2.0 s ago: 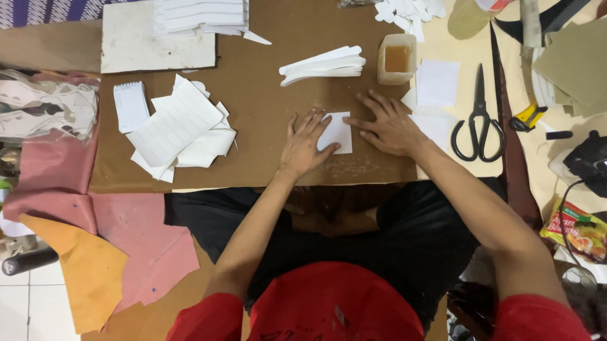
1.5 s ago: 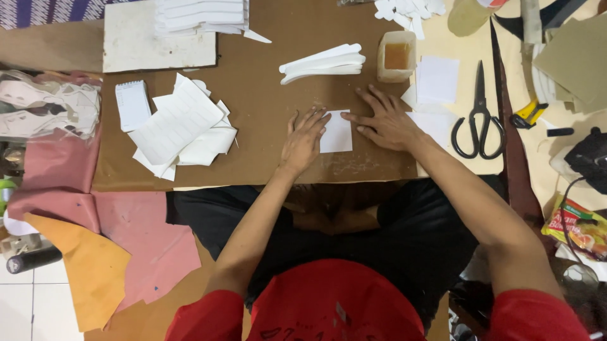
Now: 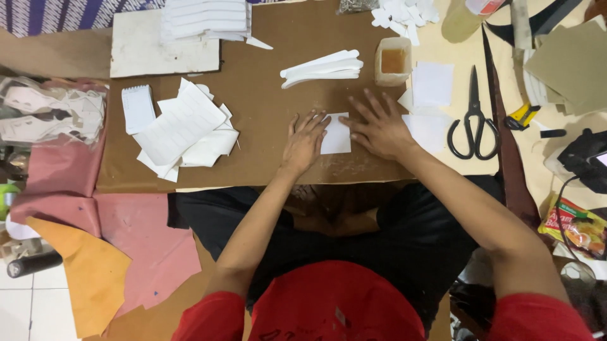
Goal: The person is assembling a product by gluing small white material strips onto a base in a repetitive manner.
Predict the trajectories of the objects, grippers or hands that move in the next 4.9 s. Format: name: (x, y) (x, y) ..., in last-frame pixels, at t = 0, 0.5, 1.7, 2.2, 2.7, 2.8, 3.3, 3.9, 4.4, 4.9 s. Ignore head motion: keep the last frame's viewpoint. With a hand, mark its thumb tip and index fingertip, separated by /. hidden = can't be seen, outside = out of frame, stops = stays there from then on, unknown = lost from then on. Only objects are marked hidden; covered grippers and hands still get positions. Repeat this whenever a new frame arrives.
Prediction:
left hand: (324, 132)/(330, 118) (325, 133)/(331, 119) (325, 133)/(331, 120) (325, 132)/(332, 119) (326, 132)/(332, 118) (325, 132)/(331, 119) (324, 131)/(331, 118) (304, 130)/(314, 115) (295, 132)/(303, 113) (298, 129)/(308, 115)
right hand: (351, 137)/(342, 120) (352, 135)/(348, 118) (353, 132)/(349, 115) (351, 129)/(346, 116) (353, 138)/(342, 127) (355, 151)/(344, 140) (348, 131)/(344, 114) (380, 70)/(400, 57) (392, 71)/(399, 72) (382, 80)/(398, 90)

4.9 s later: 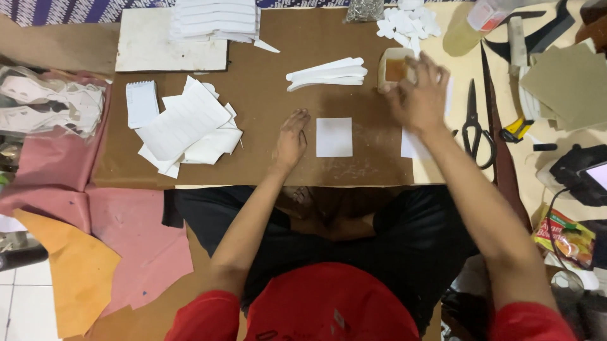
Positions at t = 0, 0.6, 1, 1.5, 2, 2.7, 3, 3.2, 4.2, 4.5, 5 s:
right hand: (385, 86)/(399, 97) (327, 145)/(345, 123) (326, 146)/(333, 123) (321, 144)/(320, 124) (341, 142)/(346, 121) (328, 147)/(317, 129) (335, 146)/(325, 130) (332, 157)/(319, 140) (392, 82)/(403, 63) (388, 72)/(400, 67) (393, 84)/(404, 96)

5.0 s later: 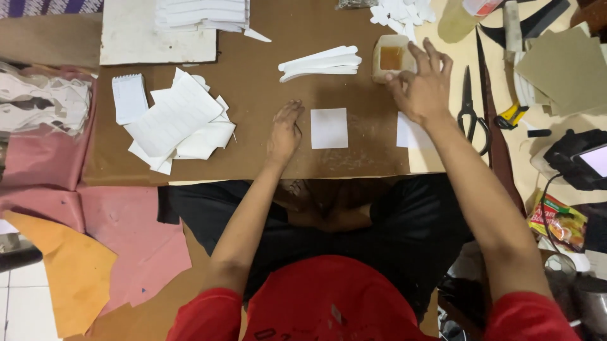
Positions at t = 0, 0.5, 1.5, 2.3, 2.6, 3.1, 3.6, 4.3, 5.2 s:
right hand: (388, 74)/(400, 85) (326, 162)/(333, 135) (310, 167)/(313, 142) (309, 166)/(312, 144) (324, 160)/(332, 138) (328, 153)/(334, 133) (336, 160)/(347, 137) (314, 152)/(316, 133) (338, 137)/(334, 121)

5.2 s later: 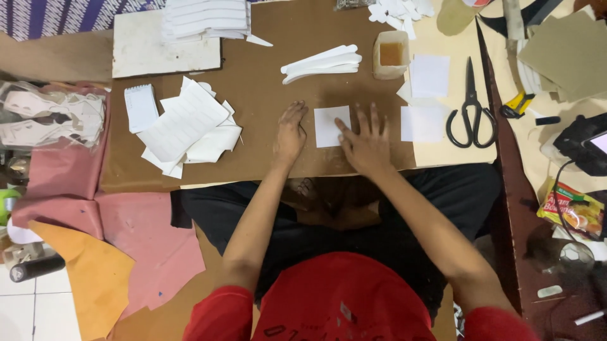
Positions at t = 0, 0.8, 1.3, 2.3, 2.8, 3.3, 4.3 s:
white material strip: hidden hidden hidden (331, 80) (374, 96) (350, 122) (345, 117)
left hand: (296, 119)/(307, 108) (294, 119)/(306, 108) (295, 119)/(306, 109) (307, 74)/(308, 72) (356, 93)/(351, 87) (314, 123)/(310, 120) (309, 126)/(304, 126)
right hand: (340, 137)/(336, 121) (338, 165)/(339, 145) (316, 164)/(314, 146) (375, 148)/(389, 121) (367, 105)/(407, 52) (351, 120)/(355, 86) (347, 114)/(354, 93)

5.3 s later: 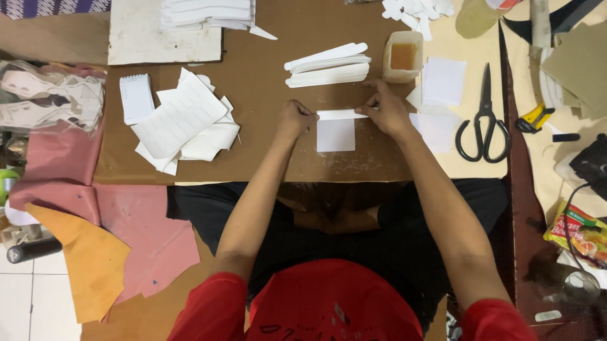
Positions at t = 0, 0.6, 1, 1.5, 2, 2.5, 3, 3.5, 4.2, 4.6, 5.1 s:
left hand: (310, 118)/(308, 120) (310, 119)/(308, 118) (311, 119)/(307, 117) (313, 119)/(309, 118) (312, 108)/(307, 113) (304, 92)/(300, 62) (314, 86)/(316, 62) (314, 86)/(314, 57) (312, 75)/(313, 59) (317, 75)/(312, 53) (313, 75)/(317, 63)
right hand: (358, 111)/(365, 88) (358, 112)/(366, 86) (356, 111)/(362, 79) (341, 112)/(358, 72) (346, 112)/(361, 75) (369, 104)/(375, 79) (361, 94)/(369, 63) (342, 90)/(332, 45) (340, 76)/(325, 56) (348, 72)/(332, 47) (343, 73)/(335, 47)

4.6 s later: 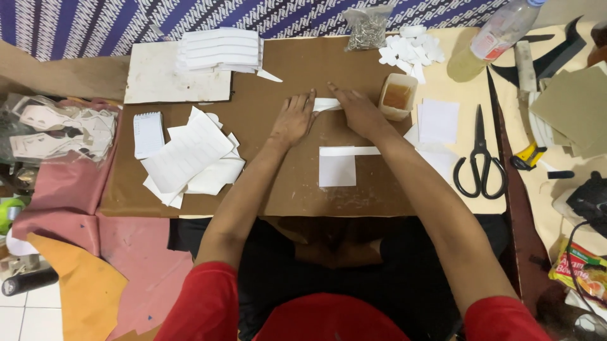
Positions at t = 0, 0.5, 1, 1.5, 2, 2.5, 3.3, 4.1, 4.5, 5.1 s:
white material strip: hidden hidden hidden hidden hidden hidden (325, 113) (366, 176) (362, 173) (360, 167)
bundle of white strips: (327, 104) (327, 109) (327, 112) (325, 112) (324, 120) (326, 121) (331, 129) stops
left hand: (317, 112)/(313, 91) (314, 111)/(318, 100) (312, 109)/(314, 102) (309, 109)/(310, 106) (310, 127)/(310, 115) (304, 127)/(310, 115) (304, 123)/(303, 110) (322, 175)/(319, 174) (320, 172)/(317, 171) (323, 167)/(317, 169)
right hand: (347, 109)/(332, 87) (342, 110)/(335, 87) (341, 107)/(336, 92) (337, 116)/(328, 88) (335, 124)/(339, 90) (352, 126)/(339, 106) (350, 118)/(344, 99) (364, 181)/(379, 158) (362, 170)/(376, 162) (364, 170)/(383, 160)

